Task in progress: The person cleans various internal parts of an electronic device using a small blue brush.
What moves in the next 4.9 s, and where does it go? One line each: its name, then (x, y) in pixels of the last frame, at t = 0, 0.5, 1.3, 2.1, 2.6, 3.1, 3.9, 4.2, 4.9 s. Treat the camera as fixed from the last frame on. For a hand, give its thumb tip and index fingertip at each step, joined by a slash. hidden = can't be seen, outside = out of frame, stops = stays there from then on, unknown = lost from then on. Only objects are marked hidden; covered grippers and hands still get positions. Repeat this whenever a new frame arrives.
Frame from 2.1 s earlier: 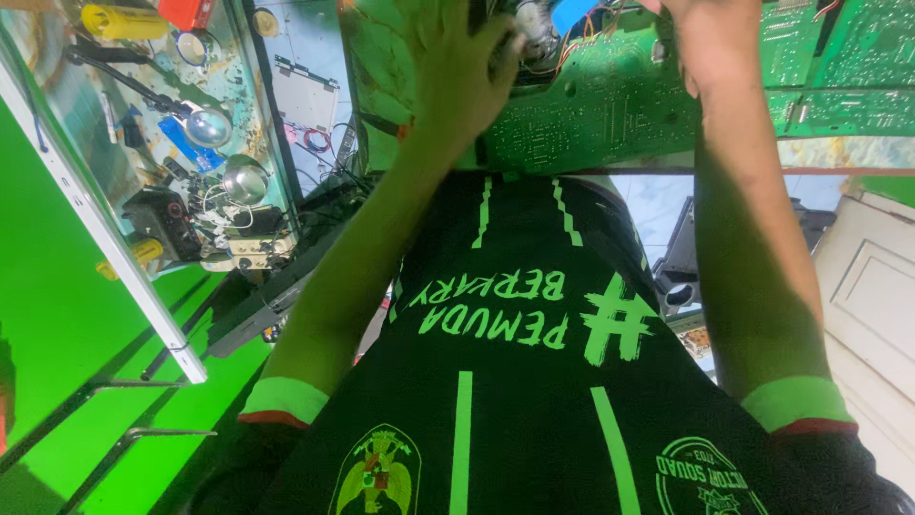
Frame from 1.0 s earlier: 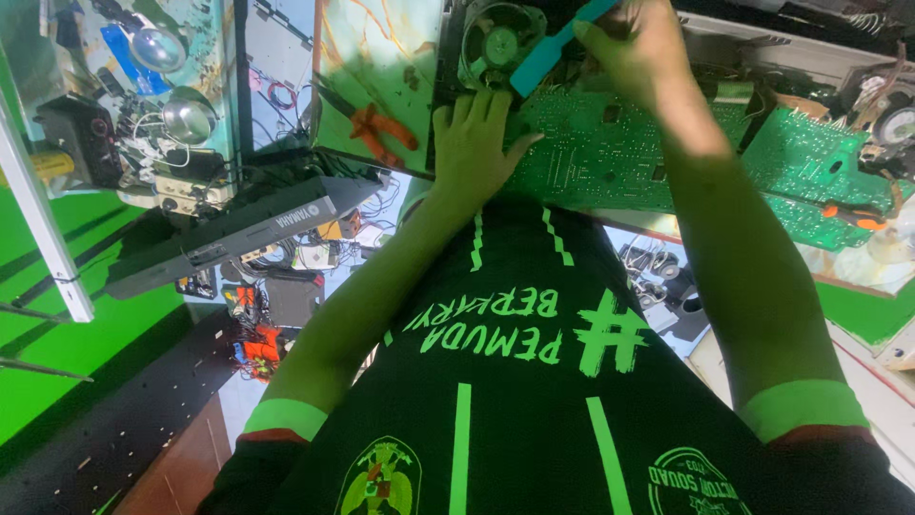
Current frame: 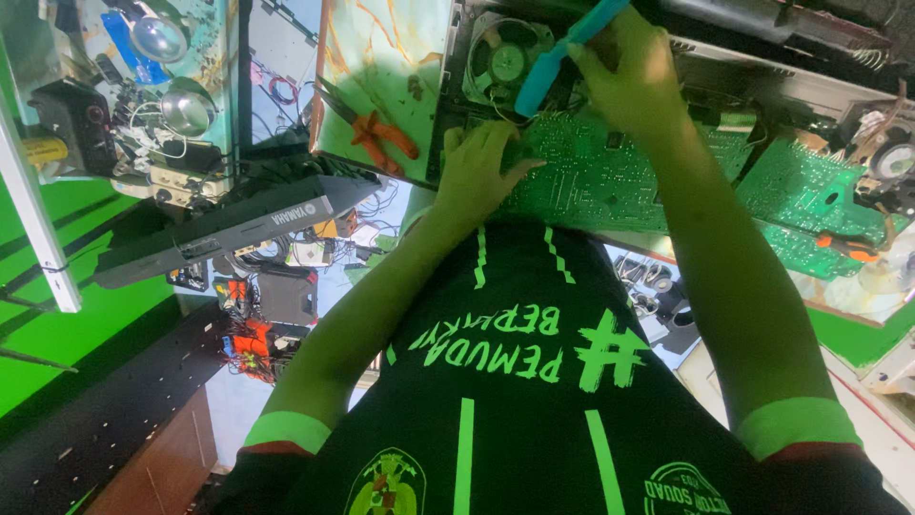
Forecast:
small blue brush: (576, 37) (574, 42) (601, 49) (594, 69) (616, 80) (633, 84) (619, 67) (577, 61) (600, 78)
left hand: (541, 164)/(514, 137) (539, 165)/(514, 138) (538, 177)/(516, 147) (536, 182)/(517, 153) (529, 163)/(523, 145) (516, 110)/(517, 53) (500, 106)/(526, 58) (489, 111)/(511, 66) (500, 94)/(523, 53)
right hand: (580, 50)/(589, 38) (566, 60)/(576, 52) (574, 77)/(579, 62) (579, 86)/(581, 71) (585, 81)/(594, 84) (603, 72)/(610, 75) (578, 85)/(612, 73) (572, 94)/(660, 35) (588, 101)/(609, 81)

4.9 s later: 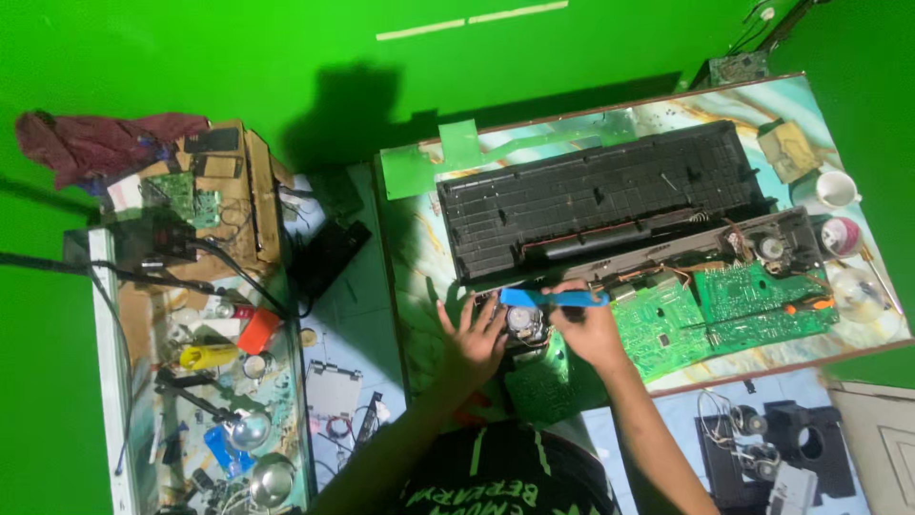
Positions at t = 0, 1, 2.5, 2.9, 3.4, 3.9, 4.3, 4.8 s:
small blue brush: (553, 298) (579, 286) (542, 276) (541, 281) (560, 302) (565, 327) (572, 327) (559, 336)
left hand: (504, 336)/(504, 309) (500, 335)/(500, 300) (547, 336)/(520, 313) (549, 344)/(516, 319) (535, 342)/(508, 316) (528, 350)/(517, 315) (512, 351)/(493, 318) (512, 345)/(502, 323)
right hand: (556, 312)/(559, 296) (576, 290)/(579, 284) (548, 283)/(538, 280) (546, 291)/(537, 285) (559, 307)/(554, 293) (561, 339)/(553, 321) (582, 339)/(583, 336) (570, 349)/(553, 328)

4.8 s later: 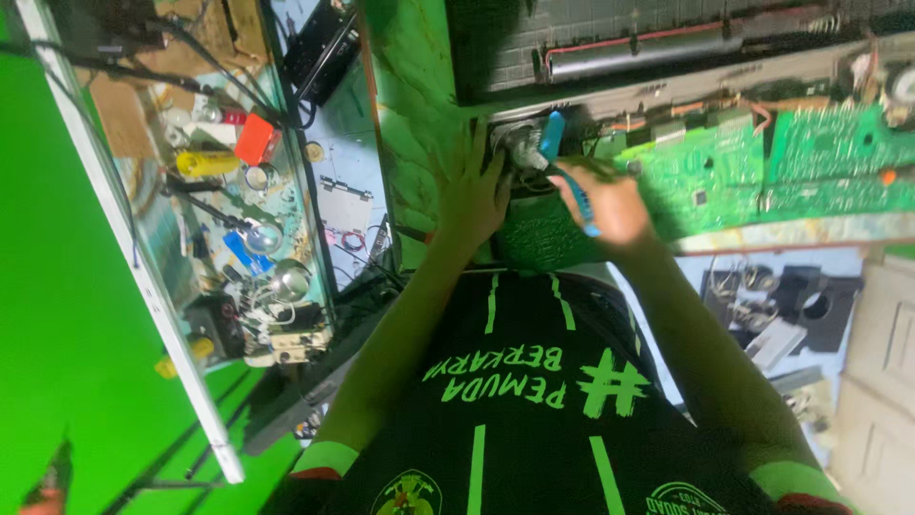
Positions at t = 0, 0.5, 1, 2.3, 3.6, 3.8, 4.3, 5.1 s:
small blue brush: (566, 175) (564, 176) (565, 187) (529, 204) (606, 143) (607, 133) (597, 121) (589, 129)
left hand: (508, 180)/(500, 152) (504, 177)/(500, 164) (505, 175)/(498, 166) (526, 195)/(520, 135) (518, 169)/(502, 148) (516, 171)/(504, 153) (511, 173)/(501, 153) (513, 171)/(497, 136)
right hand: (576, 192)/(561, 164) (582, 222)/(567, 178) (578, 221)/(561, 170) (552, 223)/(514, 200) (594, 152)/(587, 141) (594, 139)/(589, 128) (580, 124)/(575, 112) (597, 130)/(586, 118)

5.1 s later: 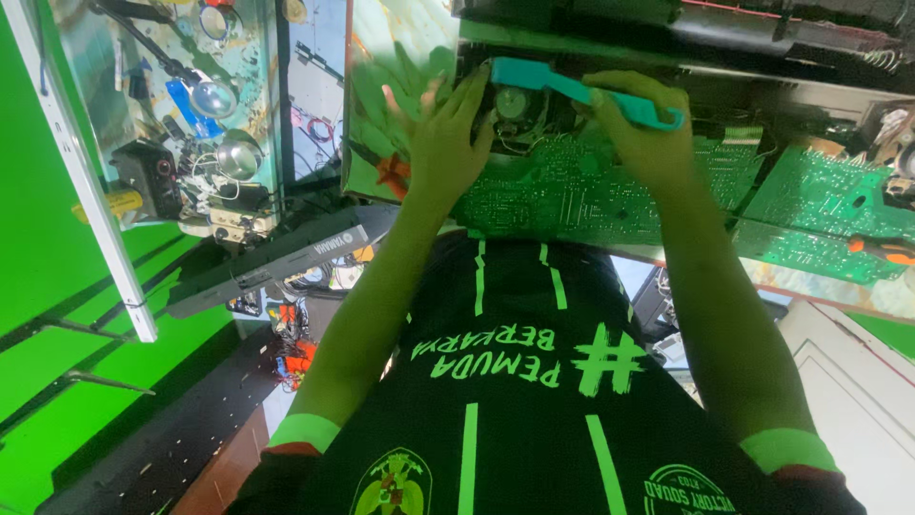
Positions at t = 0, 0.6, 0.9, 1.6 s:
small blue brush: (588, 94) (576, 86) (575, 81) (561, 105)
right hand: (595, 99)/(588, 80) (589, 74)/(578, 65) (588, 77)/(580, 67) (577, 106)/(572, 102)

